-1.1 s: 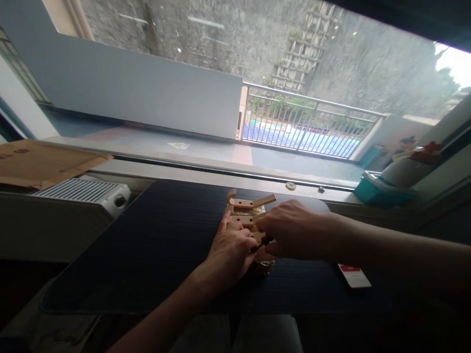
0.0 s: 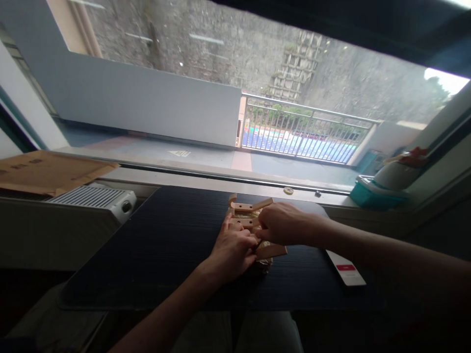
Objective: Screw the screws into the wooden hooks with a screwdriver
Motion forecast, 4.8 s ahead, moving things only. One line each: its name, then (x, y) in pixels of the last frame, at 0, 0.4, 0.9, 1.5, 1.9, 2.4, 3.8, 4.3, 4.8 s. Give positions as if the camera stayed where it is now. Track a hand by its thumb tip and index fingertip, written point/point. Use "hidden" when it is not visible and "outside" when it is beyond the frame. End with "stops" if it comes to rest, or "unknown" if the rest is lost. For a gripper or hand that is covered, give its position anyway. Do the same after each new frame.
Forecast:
small black-handled screwdriver: (259, 243) (258, 227) (257, 216) (259, 213) (260, 212) (261, 210) (260, 212) hidden hidden
left hand: (260, 252)/(259, 254) (260, 242)/(253, 245) (257, 224)/(255, 227) (260, 222)/(260, 225) (262, 220)/(262, 224) (260, 220)/(257, 225) (259, 223)/(258, 227) stops
right hand: (258, 233)/(269, 236) (256, 222)/(260, 220) (259, 210)/(264, 212) (259, 213)/(263, 216) (260, 212)/(263, 213) (270, 206)/(269, 210) (264, 209)/(267, 212) (267, 211)/(266, 210) (262, 210)/(264, 210)

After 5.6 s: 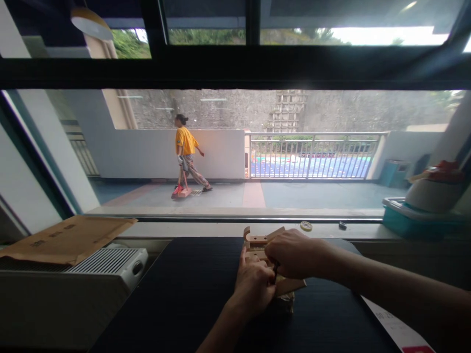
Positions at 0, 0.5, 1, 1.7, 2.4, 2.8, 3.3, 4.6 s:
right hand: (282, 269)/(280, 269) (278, 268)/(279, 268) (278, 265)/(281, 263) (280, 275)/(281, 270) (280, 271)/(279, 269) (278, 267)/(280, 265) (281, 269)/(283, 272) (277, 261)/(281, 262)

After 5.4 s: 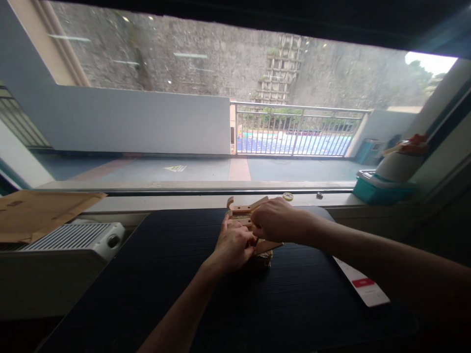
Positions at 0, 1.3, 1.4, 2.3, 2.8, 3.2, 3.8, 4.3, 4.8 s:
right hand: (258, 228)/(261, 230) (252, 251)/(250, 237) (253, 247)/(253, 236) (259, 240)/(258, 235) (259, 236)/(263, 238) (262, 237)/(261, 242) (263, 236)/(265, 236) (260, 236)/(265, 236) (257, 238)/(260, 240)

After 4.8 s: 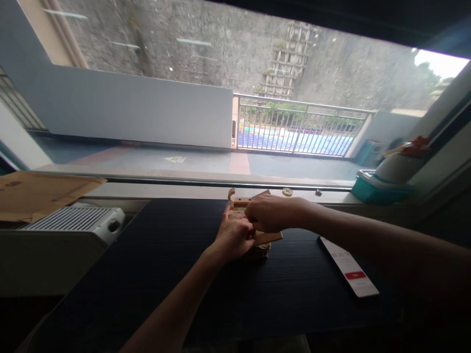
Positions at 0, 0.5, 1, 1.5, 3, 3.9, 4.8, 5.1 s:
small black-handled screwdriver: (259, 220) (260, 219) (261, 218) (258, 224) (255, 226) (259, 225) (256, 230) (257, 223)
right hand: (258, 227)/(262, 229) (261, 221)/(259, 224) (263, 220)/(261, 219) (256, 219)/(265, 220) (252, 218)/(260, 221) (263, 224)/(263, 229) (254, 222)/(261, 226) (256, 224)/(258, 224)

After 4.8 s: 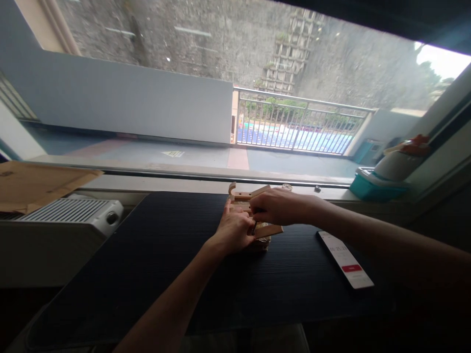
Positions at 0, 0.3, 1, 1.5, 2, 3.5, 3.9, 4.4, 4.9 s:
small black-handled screwdriver: (255, 225) (257, 217) (258, 213) (260, 203) stops
small metal screw: hidden hidden (253, 234) (256, 224) stops
left hand: (263, 235)/(253, 238) (261, 235)/(255, 235) (245, 236)/(250, 216) (243, 229)/(247, 210) (239, 220)/(235, 202) (240, 223)/(238, 205) stops
right hand: (254, 216)/(261, 220) (256, 218)/(258, 218) (254, 214)/(259, 213) (256, 201)/(250, 189) (257, 202)/(251, 190) (261, 202)/(249, 187) (259, 201)/(252, 186) (257, 201)/(251, 190) (259, 200)/(260, 197)

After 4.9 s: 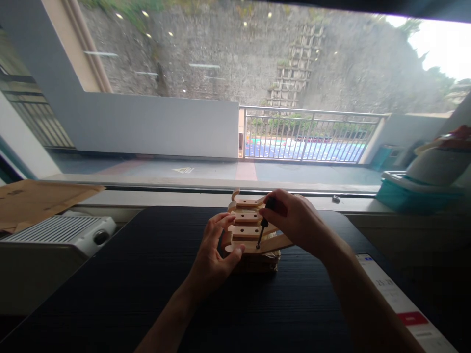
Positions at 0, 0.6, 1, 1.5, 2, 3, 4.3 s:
small black-handled screwdriver: (265, 220) (266, 222) (264, 222) (264, 221) (263, 225) (260, 227) (278, 233)
left hand: (241, 245)/(238, 219) (243, 250)/(238, 215) (244, 246)/(232, 218) (248, 251)/(240, 222) (248, 254)/(240, 220) (240, 247)/(238, 231) (241, 254)/(242, 219)
right hand: (262, 212)/(264, 209) (271, 214)/(270, 221) (267, 217)/(265, 223) (266, 217)/(265, 219) (265, 218)/(269, 221) (260, 218)/(267, 225) (284, 236)/(279, 241)

